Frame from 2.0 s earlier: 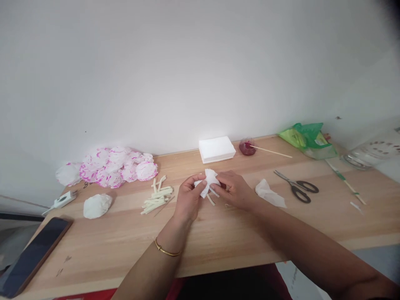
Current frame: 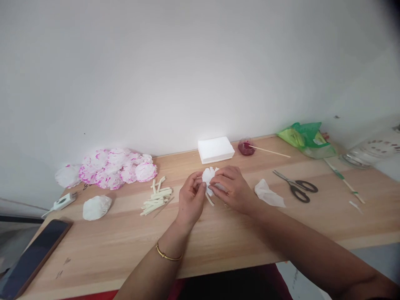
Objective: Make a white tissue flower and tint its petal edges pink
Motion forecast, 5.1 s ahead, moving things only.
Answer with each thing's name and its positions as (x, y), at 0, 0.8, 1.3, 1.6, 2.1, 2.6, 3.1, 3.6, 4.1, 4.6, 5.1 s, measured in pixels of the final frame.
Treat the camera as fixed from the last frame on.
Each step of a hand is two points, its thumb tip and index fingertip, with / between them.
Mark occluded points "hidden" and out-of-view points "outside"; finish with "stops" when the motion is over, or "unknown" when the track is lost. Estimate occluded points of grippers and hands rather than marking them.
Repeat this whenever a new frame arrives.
left hand: (208, 183)/(205, 173) (210, 188)/(209, 175) (208, 182)/(205, 175) (208, 183)/(205, 176) (207, 185)/(207, 179) (209, 187)/(211, 183) (209, 187)/(212, 185) (207, 185)/(208, 181) (208, 184)/(209, 181) (208, 185)/(208, 181) (215, 187)/(215, 188)
right hand: (212, 186)/(211, 185) (216, 187)/(216, 189) (214, 190)/(215, 194) (213, 191)/(215, 194) (213, 189)/(215, 191) (215, 188)/(217, 191) (214, 189)/(216, 191) (214, 188)/(216, 190) (214, 188)/(215, 190) (216, 187)/(217, 189) (218, 186)/(220, 188)

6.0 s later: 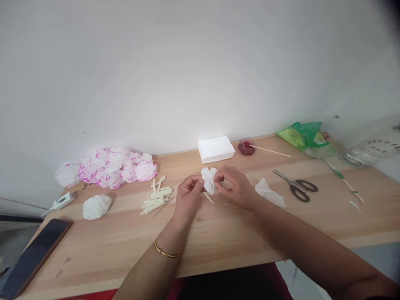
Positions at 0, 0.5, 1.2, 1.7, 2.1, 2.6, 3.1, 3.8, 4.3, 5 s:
white tissue flower: (209, 180) (211, 181) (205, 178) (198, 175) (199, 176) (205, 176) (209, 178) (205, 172) (203, 170) (203, 170)
left hand: (204, 179)/(206, 181) (209, 184)/(210, 185) (195, 176)/(196, 180) (193, 179)/(196, 179) (188, 174)/(191, 179) (197, 181)/(200, 179) (203, 171)/(205, 177) (198, 176)/(201, 178) (205, 177)/(200, 170) (201, 176)/(198, 169)
right hand: (217, 184)/(218, 185) (218, 185)/(219, 188) (217, 181)/(217, 181) (203, 188)/(210, 189) (212, 182)/(218, 188) (213, 174)/(215, 174) (216, 171)/(218, 174) (222, 167)/(219, 171) (212, 178)/(212, 179) (217, 177)/(215, 171)

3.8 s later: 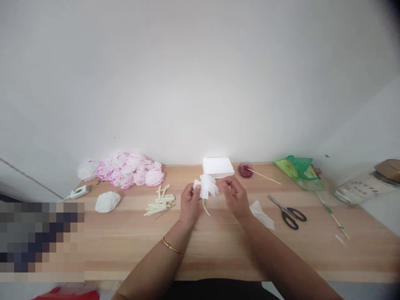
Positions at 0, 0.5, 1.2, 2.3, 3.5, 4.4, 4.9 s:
left hand: (200, 187)/(202, 191) (206, 189)/(203, 183) (203, 188)/(201, 182) (208, 191)/(202, 192) (210, 193)/(208, 192) (209, 196)/(212, 194) (211, 197)/(214, 195)
right hand: (222, 183)/(219, 186) (211, 191)/(212, 192) (217, 191)/(215, 185) (216, 188)/(217, 190) (217, 189)/(216, 188) (214, 194)/(213, 194) (214, 194)/(213, 191)

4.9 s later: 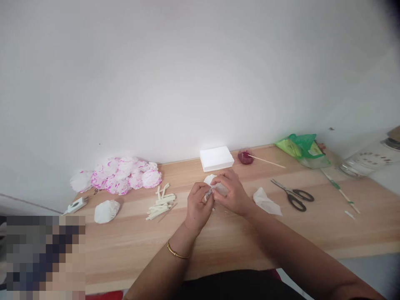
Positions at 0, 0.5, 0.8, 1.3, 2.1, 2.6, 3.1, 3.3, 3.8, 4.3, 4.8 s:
right hand: (215, 189)/(213, 186) (222, 179)/(221, 180) (222, 178)/(221, 176) (215, 189)/(215, 190) stops

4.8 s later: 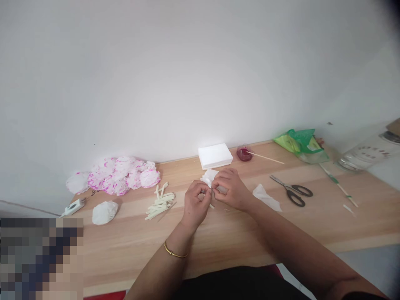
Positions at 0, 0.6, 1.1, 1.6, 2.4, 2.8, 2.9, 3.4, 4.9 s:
white tissue flower: (209, 178) (211, 185) (212, 191) (212, 192) (211, 187) (207, 179) (207, 179) (210, 178) (210, 182)
left hand: (210, 190)/(212, 194) (204, 184)/(203, 191) (209, 190)/(211, 187) (207, 190)/(211, 189) (210, 186)/(210, 188) (201, 184)/(200, 188) (203, 186)/(203, 189) (208, 186)/(204, 183) (211, 187)/(211, 188)
right hand: (216, 188)/(215, 190) (219, 185)/(220, 187) (215, 188)/(216, 191) (215, 189)/(216, 192) (213, 189)/(215, 192) (216, 187)/(216, 187) (214, 188)/(214, 185) (215, 182)/(218, 185) (216, 178)/(216, 181)

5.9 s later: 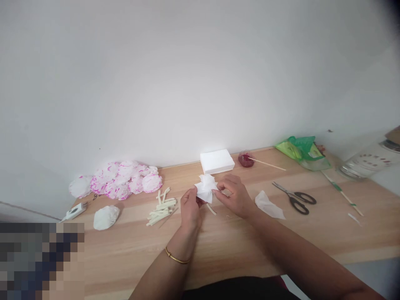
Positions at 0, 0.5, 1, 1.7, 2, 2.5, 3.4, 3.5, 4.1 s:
white tissue flower: (206, 187) (210, 189) (217, 190) (217, 192) (215, 194) (217, 193) (216, 201) stops
left hand: (197, 185)/(203, 193) (211, 194)/(210, 200) (209, 193)/(210, 192) (206, 190)/(211, 195) (209, 192)/(213, 192) (209, 192)/(209, 192) (206, 191)/(206, 196) (206, 191)/(206, 197) (214, 195)/(212, 193)
right hand: (215, 190)/(221, 194) (217, 189)/(214, 186) (224, 180)/(220, 182) (224, 181)/(221, 184) (217, 187)/(215, 184) (219, 185)/(216, 179) (216, 193)/(218, 193) stops

